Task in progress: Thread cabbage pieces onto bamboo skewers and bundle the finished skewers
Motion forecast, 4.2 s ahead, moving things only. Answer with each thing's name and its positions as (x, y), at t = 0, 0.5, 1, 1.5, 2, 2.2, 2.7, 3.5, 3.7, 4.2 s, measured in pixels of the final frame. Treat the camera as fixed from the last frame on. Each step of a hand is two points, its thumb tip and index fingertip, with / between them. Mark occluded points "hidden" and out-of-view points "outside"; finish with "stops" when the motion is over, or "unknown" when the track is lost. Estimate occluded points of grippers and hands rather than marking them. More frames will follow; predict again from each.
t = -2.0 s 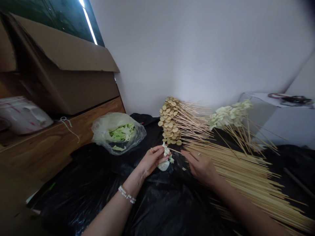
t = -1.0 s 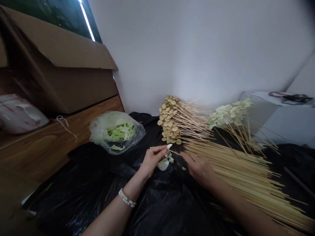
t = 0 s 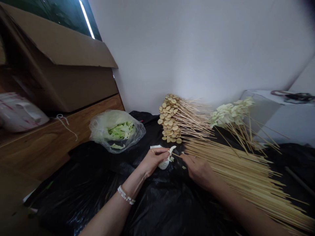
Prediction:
rounded pale cabbage piece: (164, 165) (164, 165) (164, 164) (164, 163) (162, 149) (164, 149) (166, 149) (172, 152) (172, 152) (175, 154)
left hand: (171, 154)/(171, 151) (168, 151)/(169, 151) (164, 164)/(163, 161) (165, 160)/(166, 156) (163, 146)/(159, 144) (166, 147)/(165, 144) (167, 147)/(166, 144) (170, 152)/(171, 148) (171, 152)/(171, 148) (175, 156)/(175, 151)

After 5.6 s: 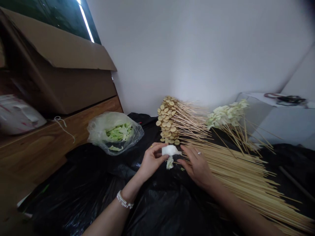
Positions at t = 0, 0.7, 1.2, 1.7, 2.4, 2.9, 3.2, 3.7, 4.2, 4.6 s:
long white cabbage piece: (170, 150) (173, 158) (175, 160) (176, 158) (175, 158) (175, 160) (170, 155) (174, 161) (178, 163) (176, 160)
left hand: (171, 156)/(169, 146) (174, 158)/(172, 155) (174, 163)/(172, 158) (175, 162)/(172, 156) (175, 159)/(174, 157) (162, 145)/(168, 148) (173, 155)/(172, 159) (181, 164)/(181, 168) (182, 168)/(180, 177) (169, 149)/(177, 167)
right hand: (180, 160)/(180, 146) (180, 163)/(177, 151) (177, 164)/(177, 162) (178, 163)/(180, 163) (178, 162)/(181, 165) (181, 164)/(178, 160) (184, 163)/(177, 154) (182, 160)/(180, 164) (179, 158)/(180, 176) (182, 154)/(184, 169)

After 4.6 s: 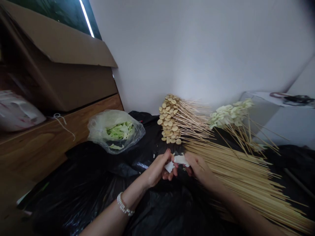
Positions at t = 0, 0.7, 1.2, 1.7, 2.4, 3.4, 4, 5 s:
bamboo skewer: hidden (180, 162) (181, 153) (181, 154) (182, 156) (181, 156) (183, 153) (180, 158)
curved pale cabbage piece: hidden (173, 160) (177, 148) (177, 148) (176, 150) (176, 150) (177, 147) (173, 154)
rounded pale cabbage piece: hidden (170, 160) (174, 148) (174, 148) (173, 150) (173, 150) (174, 147) (171, 154)
long white cabbage piece: (179, 160) (163, 140) (161, 139) (164, 143) (165, 146) (168, 149) (169, 147) (166, 153)
small white cabbage fragment: (169, 167) (159, 150) (156, 149) hidden hidden hidden (157, 149) (160, 150)
left hand: (171, 149)/(179, 167) (162, 144)/(161, 144) (161, 145)/(159, 143) (161, 144)/(163, 142) (165, 147)/(164, 145) (168, 150)/(168, 148) (156, 146)/(161, 141) (161, 149)/(160, 139)
right hand: (184, 154)/(186, 169) (183, 163)/(184, 167) (186, 157)/(182, 156) (186, 157)/(182, 157) (186, 160)/(180, 158) (185, 161)/(183, 166) (188, 157)/(184, 158) (183, 161)/(182, 162)

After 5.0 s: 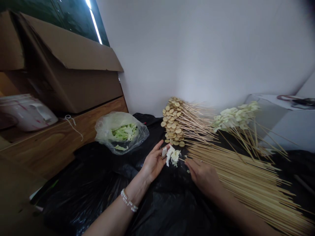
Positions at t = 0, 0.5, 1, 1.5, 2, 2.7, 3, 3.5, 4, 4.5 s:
bamboo skewer: (183, 160) (183, 159) (183, 159) (183, 159) (182, 152) (250, 115) (246, 123) hidden hidden hidden
curved pale cabbage piece: (177, 156) (176, 156) (177, 155) (177, 155) (165, 145) (237, 96) (235, 108) hidden hidden hidden
rounded pale cabbage piece: (174, 156) (174, 156) (174, 155) (174, 155) (163, 145) (235, 95) (233, 106) hidden hidden hidden
long white cabbage piece: (169, 155) (169, 154) (169, 154) (171, 150) (160, 141) (231, 95) (231, 106) hidden hidden hidden
left hand: (165, 150)/(163, 141) (168, 151)/(166, 143) (168, 150)/(166, 145) (172, 150)/(174, 147) (161, 142)/(162, 142) (164, 146)/(168, 145) (165, 145)/(168, 145) (164, 145)/(167, 145) (164, 145)/(167, 145) (172, 160)/(175, 158)
right hand: (187, 164)/(185, 164) (187, 164)/(184, 162) (188, 164)/(185, 162) (188, 163)/(185, 161) (200, 162)/(193, 156) (252, 129)/(251, 120) (246, 128)/(242, 122) (237, 133)/(237, 128) (217, 138)/(215, 137) (189, 161)/(184, 159)

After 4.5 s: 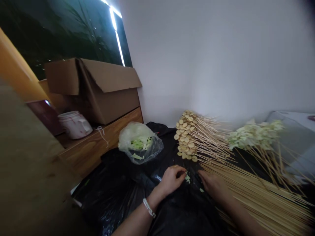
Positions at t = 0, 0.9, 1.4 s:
left hand: (186, 175)/(188, 173) (159, 136)/(165, 138) (125, 133)/(128, 129)

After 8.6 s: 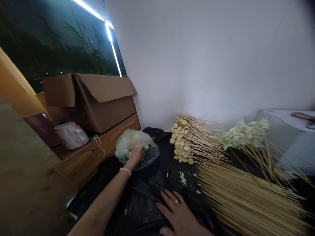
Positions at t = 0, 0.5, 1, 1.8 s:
handful of green cabbage leaves: (143, 148) (142, 154) (150, 163) (171, 184)
right hand: (161, 235)/(157, 204) (161, 235)/(157, 205) (162, 232)/(158, 203) (177, 208)/(170, 209)

